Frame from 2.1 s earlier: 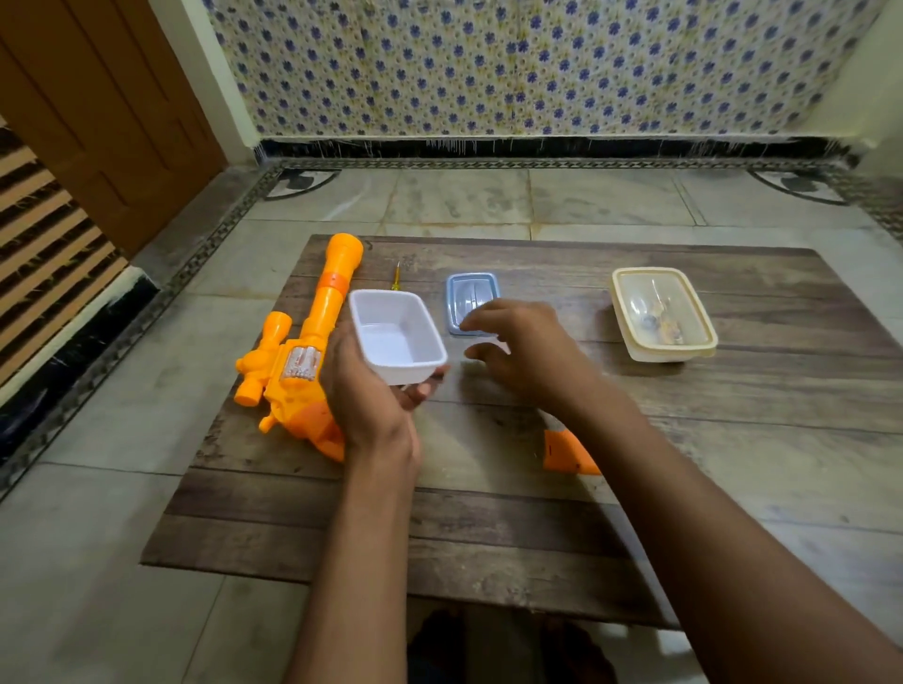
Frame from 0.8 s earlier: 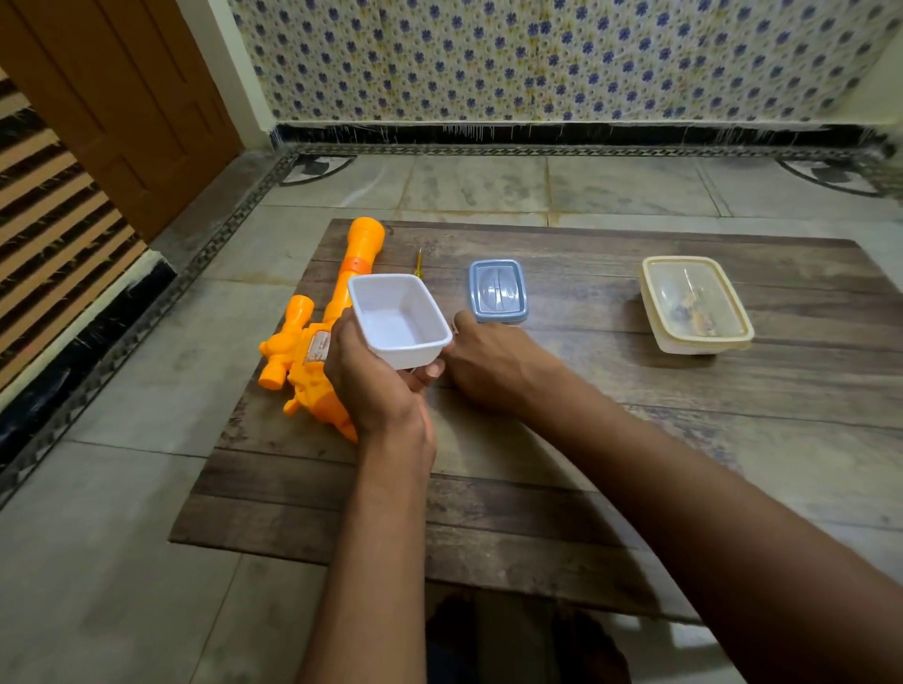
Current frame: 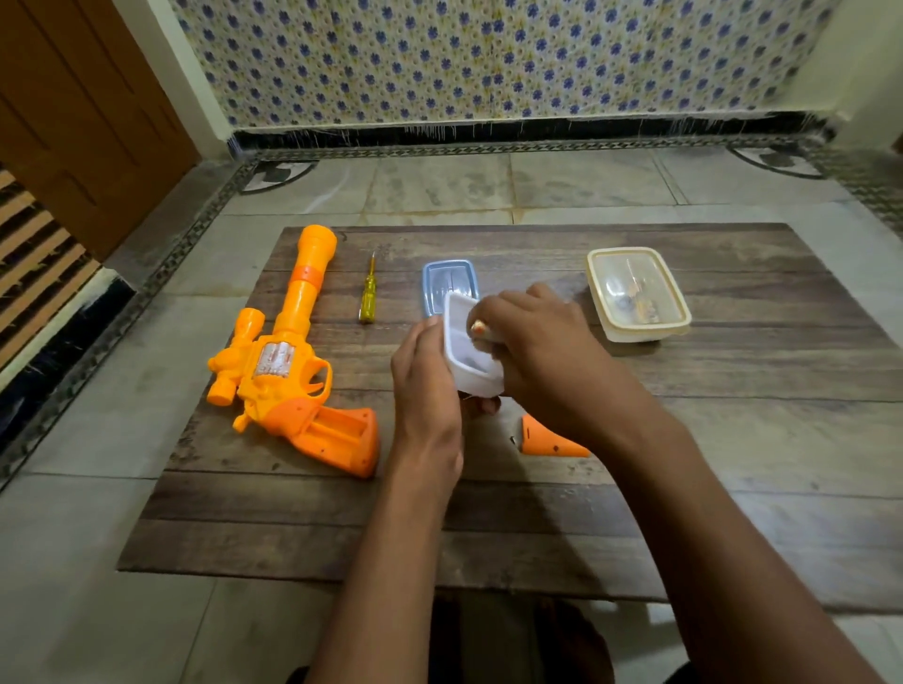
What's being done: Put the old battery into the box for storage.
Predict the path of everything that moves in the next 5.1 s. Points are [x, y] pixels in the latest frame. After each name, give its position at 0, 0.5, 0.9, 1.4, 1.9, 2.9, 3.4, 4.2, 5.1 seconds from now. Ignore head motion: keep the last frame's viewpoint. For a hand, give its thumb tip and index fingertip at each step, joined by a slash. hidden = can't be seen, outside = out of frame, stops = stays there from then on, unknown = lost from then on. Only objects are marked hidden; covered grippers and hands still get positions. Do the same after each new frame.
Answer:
small white plastic box: [464, 350] [479, 371] [480, 363] [473, 353] [439, 349] [427, 347] [430, 347] [442, 349] [452, 361]
blue-rimmed lid: [449, 282] [449, 282] [449, 282] [449, 282] [449, 282] [459, 298] [477, 311] [443, 335] [453, 351]
bunch of old batteries: [481, 331] [491, 348] [495, 341] [472, 347] [428, 350] [418, 348] [423, 347] hidden hidden
left hand: [434, 321]/[467, 327] [474, 336]/[515, 349] [471, 335]/[516, 336] [454, 331]/[499, 334] [411, 308]/[436, 320] [399, 321]/[418, 322] [398, 319]/[420, 323] [421, 312]/[437, 307] [402, 304]/[422, 309]
right hand: [491, 341]/[473, 333] [485, 364]/[484, 351] [486, 344]/[476, 323] [479, 343]/[466, 335] [466, 326]/[458, 294] [440, 325]/[492, 319] [468, 339]/[504, 332] [446, 338]/[472, 343] [478, 350]/[485, 330]

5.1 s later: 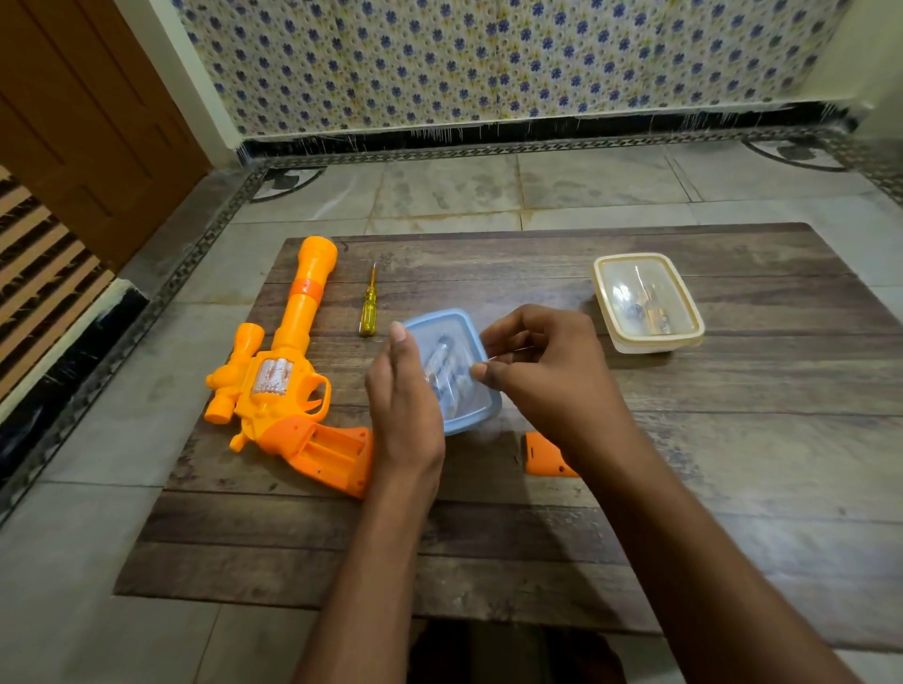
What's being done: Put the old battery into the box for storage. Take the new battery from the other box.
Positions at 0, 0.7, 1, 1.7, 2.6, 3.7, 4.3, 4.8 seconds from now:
small white plastic box: [451, 378] [472, 390] [470, 389] [496, 372] [545, 315] stops
blue-rimmed lid: [451, 368] [475, 382] [473, 381] [494, 363] [537, 305] stops
large translucent white box: [646, 307] [646, 307] [646, 307] [646, 307] [646, 307] [630, 302] [470, 325] [426, 348]
beige-rimmed clear lid: [648, 296] [648, 296] [648, 296] [648, 296] [648, 296] [643, 281] [472, 296] [425, 319]
left hand: [398, 320]/[419, 325] [429, 320]/[445, 335] [427, 320]/[462, 359] [445, 325]/[455, 331] [506, 362]/[494, 312] [503, 349]/[484, 315] [435, 309]/[449, 290] [380, 310]/[402, 312]
right hand: [478, 367]/[484, 347] [503, 293]/[504, 369] [495, 296]/[497, 368] [519, 341]/[522, 351] [585, 325]/[581, 311] [626, 313]/[640, 289] [512, 342]/[505, 301] [458, 358]/[455, 342]

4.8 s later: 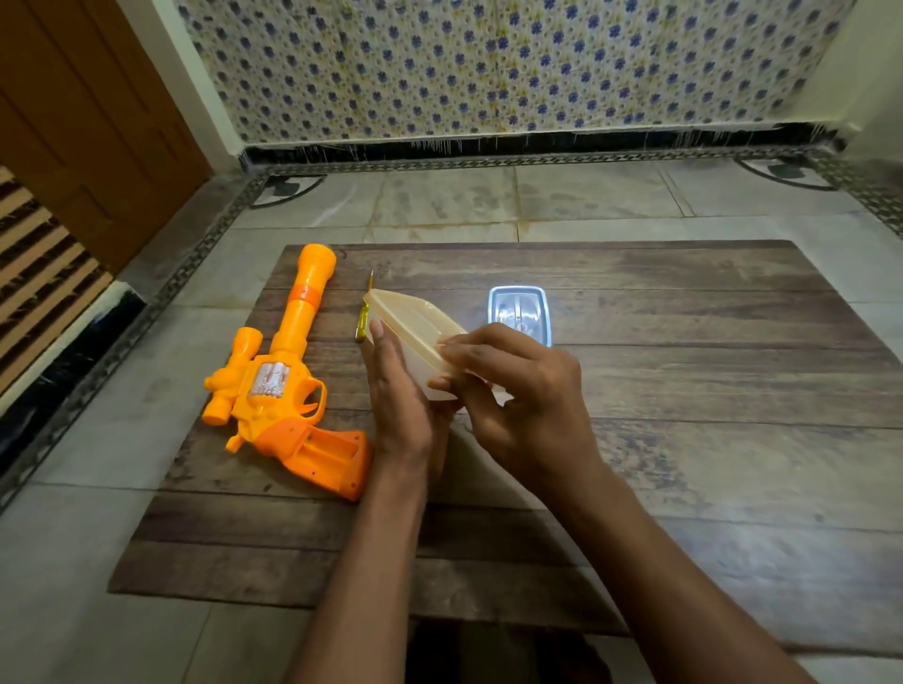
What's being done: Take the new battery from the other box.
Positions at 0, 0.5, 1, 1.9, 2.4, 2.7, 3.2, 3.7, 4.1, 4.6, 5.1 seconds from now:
large translucent white box: [420, 354] [428, 350] [417, 352] [470, 360] [487, 364] [481, 359] [491, 355] [509, 355] [627, 357] [633, 344] [629, 355]
beige-rimmed clear lid: [420, 326] [429, 318] [416, 325] [505, 290] [570, 263] [597, 277] [580, 317] [579, 333] hidden hidden hidden
new AA battery: hidden hidden hidden [464, 349] [482, 354] [477, 349] [484, 347] [503, 347] [574, 351] [647, 355] [703, 353]
new AA battery: hidden hidden hidden [472, 384] [487, 392] [483, 385] [491, 379] [507, 378] [565, 385] [631, 394] [690, 401]
left hand: [377, 316]/[398, 318] [389, 326]/[401, 308] [360, 327]/[399, 321] [419, 324]/[467, 323] [450, 324]/[489, 324] [437, 320]/[487, 326] [445, 316]/[502, 319] [475, 320]/[519, 317] [645, 341]/[578, 298] [641, 332]/[582, 286] [583, 316]/[570, 313]
right hand: [451, 364]/[448, 348] [465, 355]/[458, 349] [463, 371]/[462, 346] [589, 298]/[581, 292] [652, 283]/[644, 275] [660, 308]/[644, 301] [628, 368]/[603, 336] [615, 368]/[593, 333] [595, 343]/[590, 359] [628, 350]/[587, 348] [691, 346]/[685, 346]

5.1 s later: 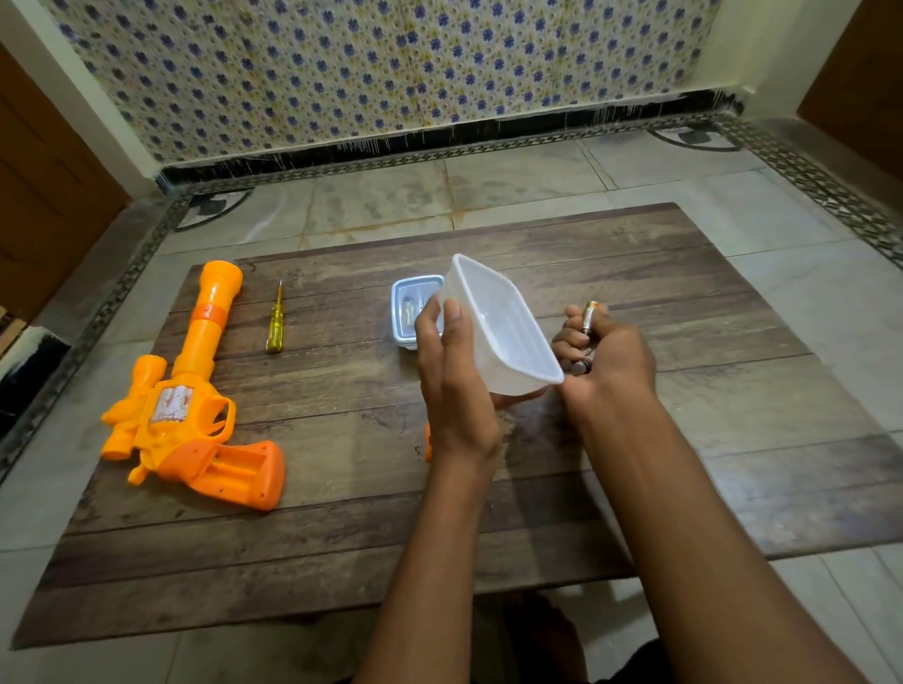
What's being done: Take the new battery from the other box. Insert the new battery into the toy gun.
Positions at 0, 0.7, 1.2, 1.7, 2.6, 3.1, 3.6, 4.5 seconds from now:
large translucent white box: [499, 327] [568, 377] [567, 395] [570, 383] stops
new AA battery: [588, 316] [615, 284] [551, 297] [389, 349] [276, 432] [265, 443] [302, 423] [362, 390]
new AA battery: [583, 362] [628, 318] [579, 336] hidden hidden hidden hidden [385, 402]
orange toy gun: [172, 405] [172, 405] [172, 405] [172, 405] [183, 398] [178, 385] [199, 381] [201, 383]
left hand: [449, 297]/[456, 296] [545, 356]/[530, 329] [518, 350]/[514, 353] [292, 364]/[273, 337] [234, 401]/[130, 441] [224, 384]/[162, 389] [238, 389]/[194, 392] [236, 390]/[214, 385]
right hand: [579, 311]/[570, 312] [623, 292]/[604, 262] [564, 296]/[531, 279] [391, 340]/[373, 341] [273, 427]/[265, 417] [258, 440]/[273, 438] [257, 425]/[254, 420] [349, 380]/[320, 364]

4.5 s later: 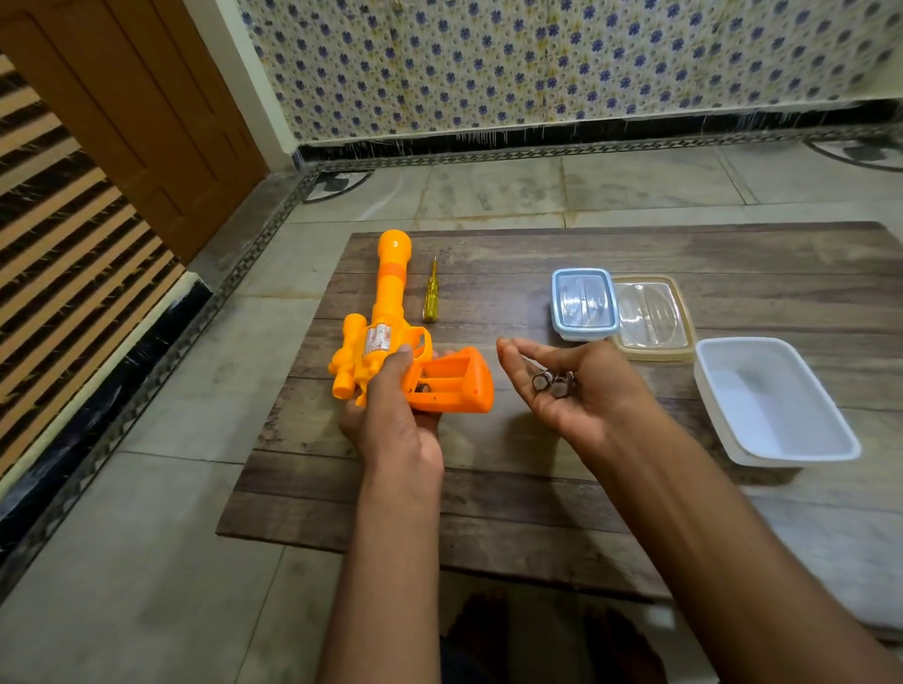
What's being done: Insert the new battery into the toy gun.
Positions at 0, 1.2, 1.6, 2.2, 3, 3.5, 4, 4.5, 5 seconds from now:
new AA battery: [538, 369] [527, 340] hidden hidden [456, 382] [457, 388] [459, 389] [461, 396] [467, 397]
new AA battery: [560, 385] hidden hidden hidden hidden hidden hidden [508, 333] [464, 357]
left hand: [415, 349]/[389, 342] [425, 349]/[394, 346] [435, 338]/[383, 338] [427, 350]/[392, 350] [427, 348]/[395, 346] [426, 345]/[390, 344] [433, 346]/[393, 342] [432, 348]/[386, 351] [440, 342]/[386, 344]
right hand: [527, 357]/[500, 338] [521, 326]/[504, 344] [462, 383]/[468, 379] [463, 393]/[459, 392] [453, 366]/[466, 360] [463, 376]/[505, 413] [479, 344]/[511, 388] [498, 345]/[499, 323] [471, 361]/[463, 345]

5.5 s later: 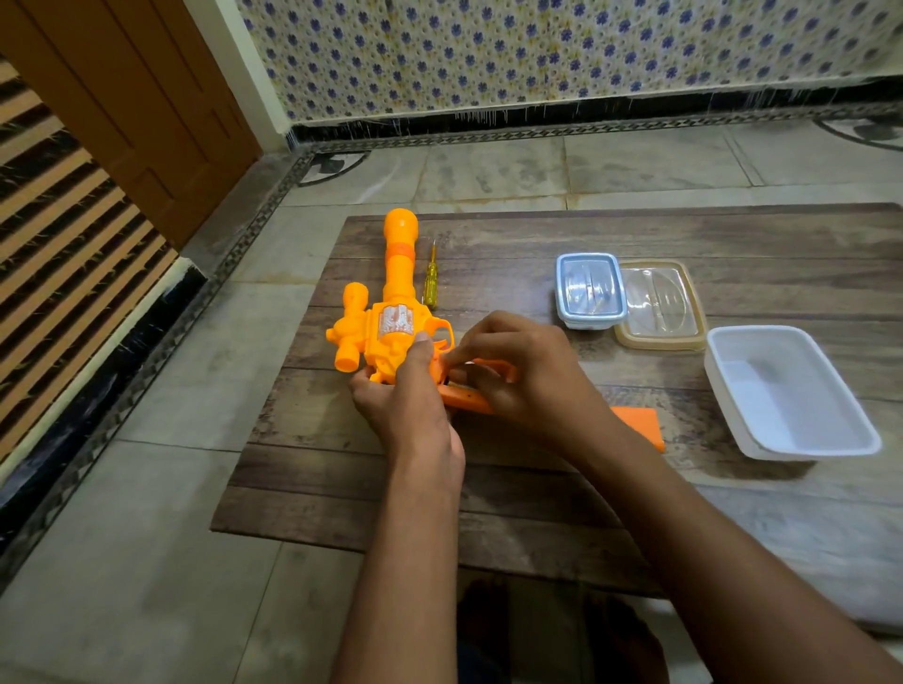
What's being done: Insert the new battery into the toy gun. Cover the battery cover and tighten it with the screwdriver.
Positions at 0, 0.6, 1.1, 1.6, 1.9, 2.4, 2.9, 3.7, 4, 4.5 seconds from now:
new AA battery: hidden hidden [461, 373] [474, 384] [475, 388] [477, 390] [464, 384] [476, 377] [481, 374] [481, 370]
orange toy gun: [397, 320] [398, 324] [398, 321] [396, 332] [399, 336] [399, 336] [403, 335] [416, 326] stops
orange battery cover: [641, 427] [641, 427] [641, 427] [641, 427] [636, 448] [631, 433] [520, 389] [511, 399] [514, 408] [506, 410]
left hand: [427, 338]/[390, 334] [429, 340]/[393, 339] [429, 333]/[396, 332] [434, 342]/[392, 344] [437, 348]/[396, 347] [438, 349]/[398, 349] [440, 345]/[388, 351] [445, 349]/[429, 349] stops
right hand: [464, 367]/[450, 357] [456, 367]/[463, 368] [475, 369]/[471, 361] [627, 418]/[595, 388] [632, 436]/[635, 429] [627, 413]/[612, 400] [484, 401]/[490, 357] [489, 411]/[503, 382] [481, 419]/[489, 387] [476, 420]/[483, 389]

